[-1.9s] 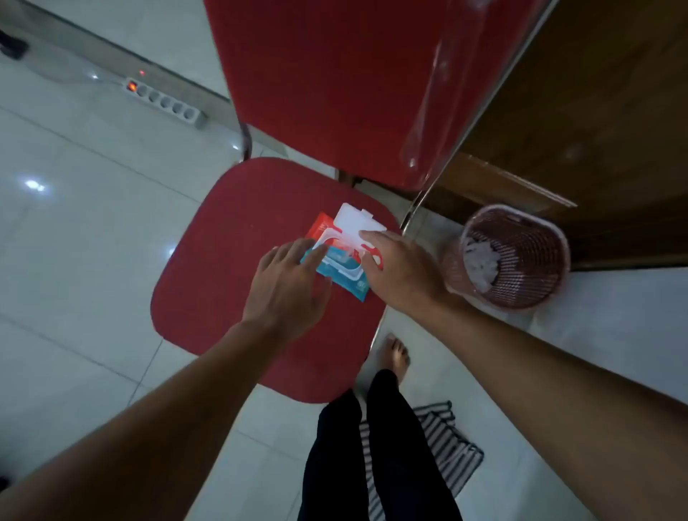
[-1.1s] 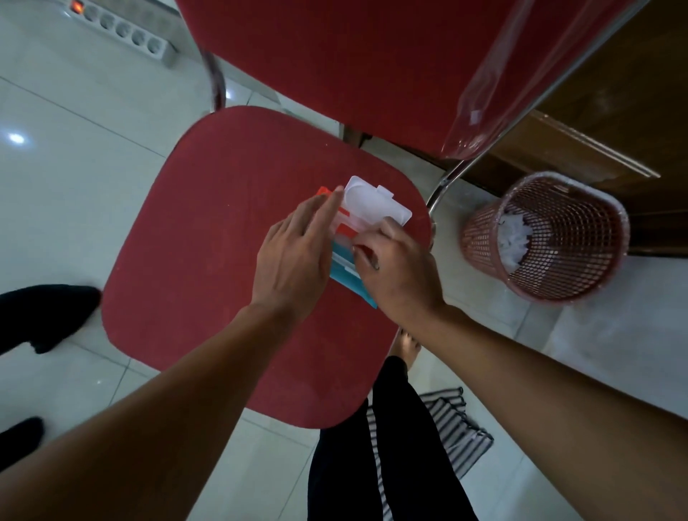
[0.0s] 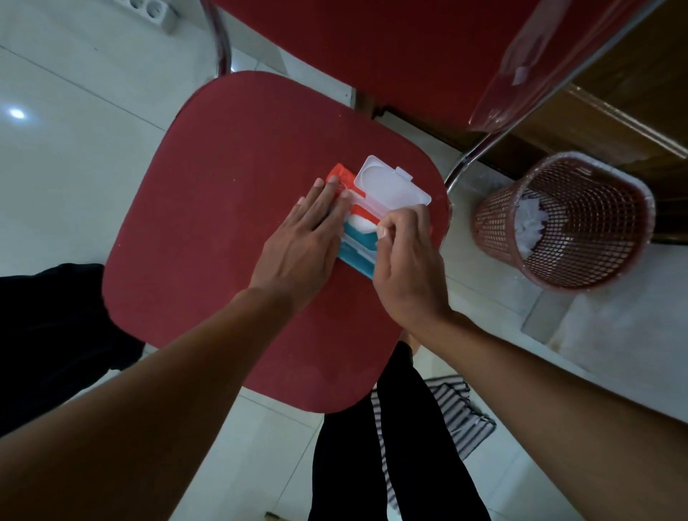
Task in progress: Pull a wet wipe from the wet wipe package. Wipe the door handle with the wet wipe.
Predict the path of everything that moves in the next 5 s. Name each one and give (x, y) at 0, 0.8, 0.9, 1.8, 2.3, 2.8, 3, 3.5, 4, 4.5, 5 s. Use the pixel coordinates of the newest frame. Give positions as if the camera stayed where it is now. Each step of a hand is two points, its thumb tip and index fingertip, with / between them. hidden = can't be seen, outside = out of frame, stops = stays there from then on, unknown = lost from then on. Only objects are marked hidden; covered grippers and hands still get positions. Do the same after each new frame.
white wet wipe: (363, 224) (386, 231) (401, 229) (383, 233) (382, 232) (380, 237) (379, 239) (430, 234) (463, 240) hidden hidden
left hand: (338, 225)/(342, 188) (356, 237)/(349, 184) (356, 235)/(350, 181) (368, 237)/(372, 240) (361, 224)/(366, 222) (380, 244)/(368, 236) (382, 243)/(371, 245) (342, 225)/(338, 196) (440, 230)/(437, 217) unknown
right hand: (384, 228)/(383, 228) (422, 234)/(422, 227) (430, 237)/(429, 228) (403, 241)/(403, 234) (405, 236)/(405, 238) (391, 241)/(391, 241) (384, 237)/(377, 241) (449, 231)/(439, 233) (489, 240)/(473, 241) unknown

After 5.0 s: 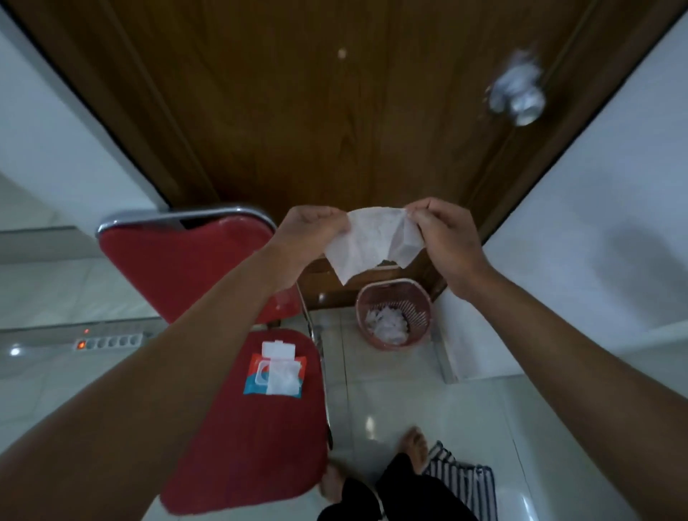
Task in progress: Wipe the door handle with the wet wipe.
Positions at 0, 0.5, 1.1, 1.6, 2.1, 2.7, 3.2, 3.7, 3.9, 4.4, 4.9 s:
white wet wipe: (374, 238) (491, 186) (615, 84) (538, 118) (532, 121) (529, 119) (527, 105) (526, 109) (526, 113) (532, 100) (507, 115)
left hand: (348, 224)/(359, 230) (516, 145)/(521, 158) (530, 82)/(521, 91) (523, 97)/(519, 98) (526, 93)/(520, 97) (523, 96)/(520, 97) (521, 94)/(518, 97) (521, 93)/(520, 94) (522, 94)/(521, 95) (514, 83)/(517, 78) (480, 53)/(528, 8)
right hand: (414, 209)/(398, 218) (513, 170)/(504, 161) (617, 73)/(615, 72) (559, 96)/(546, 81) (547, 95)/(539, 78) (557, 89)/(550, 84) (542, 99)/(536, 82) (543, 99)/(534, 83) (544, 96)/(533, 85) (528, 91)/(524, 80) (527, 89)/(530, 77)

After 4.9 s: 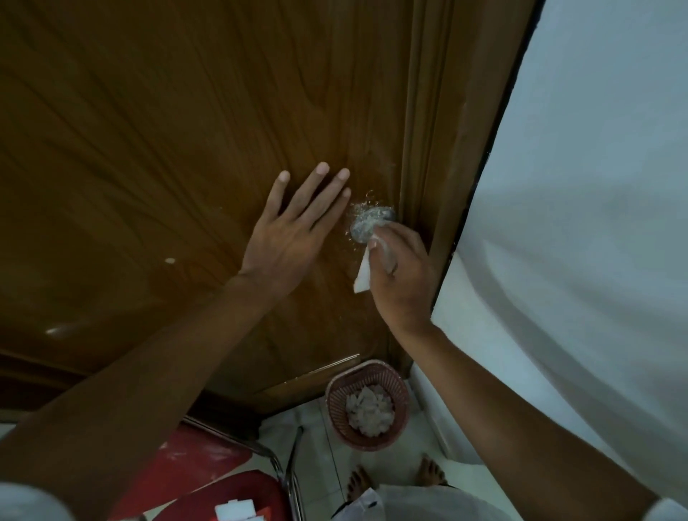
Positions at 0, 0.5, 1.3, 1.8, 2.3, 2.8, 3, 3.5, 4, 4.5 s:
white wet wipe: (365, 269) (382, 249) (372, 248) (369, 246) (389, 244) (376, 241) (374, 251) (376, 249) (389, 258) (391, 260)
left hand: (318, 218)/(341, 182) (322, 219)/(342, 180) (321, 218)/(342, 180) (322, 219)/(341, 180) (323, 219)/(342, 180) (322, 220)/(342, 181) (322, 219)/(342, 181) (323, 219)/(342, 182) (351, 232)/(366, 200) (364, 243)/(380, 212)
right hand: (374, 243)/(376, 226) (372, 236)/(379, 221) (384, 226)/(388, 225) (384, 222)/(385, 218) (389, 226)/(382, 228) (385, 221)/(383, 225) (365, 242)/(367, 229) (382, 235)/(385, 222) (399, 256)/(398, 234) (398, 260)/(404, 250)

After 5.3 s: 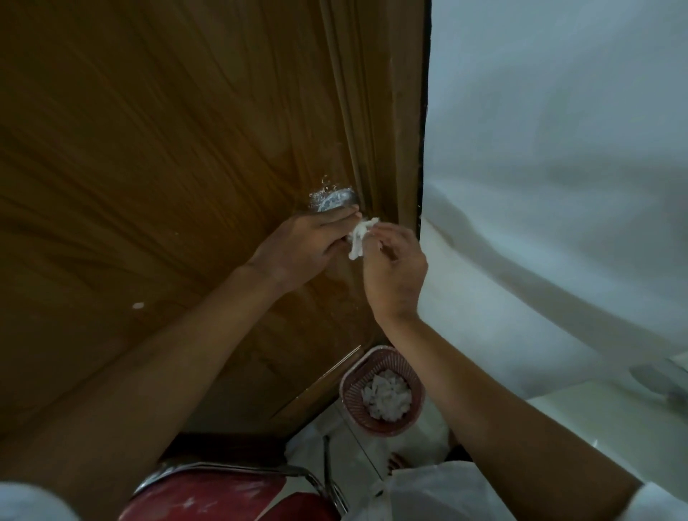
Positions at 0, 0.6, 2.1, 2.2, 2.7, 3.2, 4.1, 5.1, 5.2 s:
white wet wipe: (360, 236) (359, 244) (360, 243) (359, 246) (356, 250) (361, 251) (360, 253) (352, 255) (357, 249)

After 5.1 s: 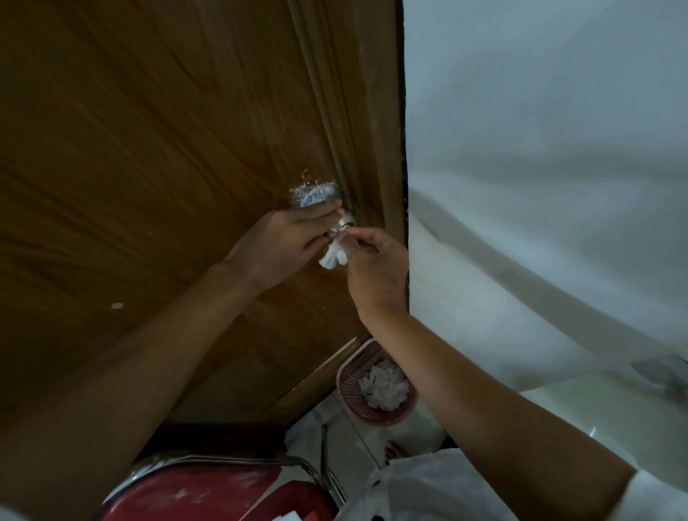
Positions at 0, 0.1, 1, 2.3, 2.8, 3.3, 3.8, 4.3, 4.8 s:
white wet wipe: (335, 251) (341, 245) (351, 218) (330, 198) (333, 198) (337, 198) hidden hidden hidden
left hand: (322, 241)/(337, 210) (323, 242)/(338, 210) (312, 228)/(324, 196) (280, 206)/(293, 170) stops
right hand: (346, 238)/(345, 231) (352, 232)/(351, 224) (349, 214)/(343, 196) (328, 200)/(332, 197) (319, 202)/(323, 199) (334, 198)/(335, 198) (315, 205)/(322, 200) (331, 197)/(328, 203) (330, 196)/(330, 200)

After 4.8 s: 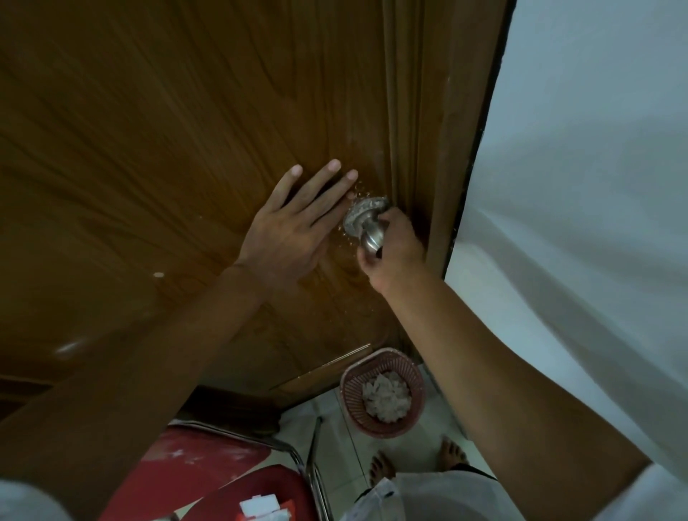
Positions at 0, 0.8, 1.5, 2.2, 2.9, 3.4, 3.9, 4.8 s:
white wet wipe: hidden (370, 227) (380, 206) (382, 209) (389, 209) (394, 204) (384, 201) (370, 185)
left hand: (328, 215)/(347, 180) (327, 213)/(346, 179) (328, 204)/(346, 169) (331, 206)/(352, 168) (331, 204)/(351, 168) (332, 205)/(351, 171) (328, 205)/(348, 171) (309, 213)/(329, 174)
right hand: (378, 210)/(376, 213) (350, 238)/(357, 231) (387, 210)/(387, 202) (382, 211)/(386, 206) (393, 210)/(393, 209) (395, 205)/(395, 199) (387, 206)/(389, 195) (371, 191)/(371, 178)

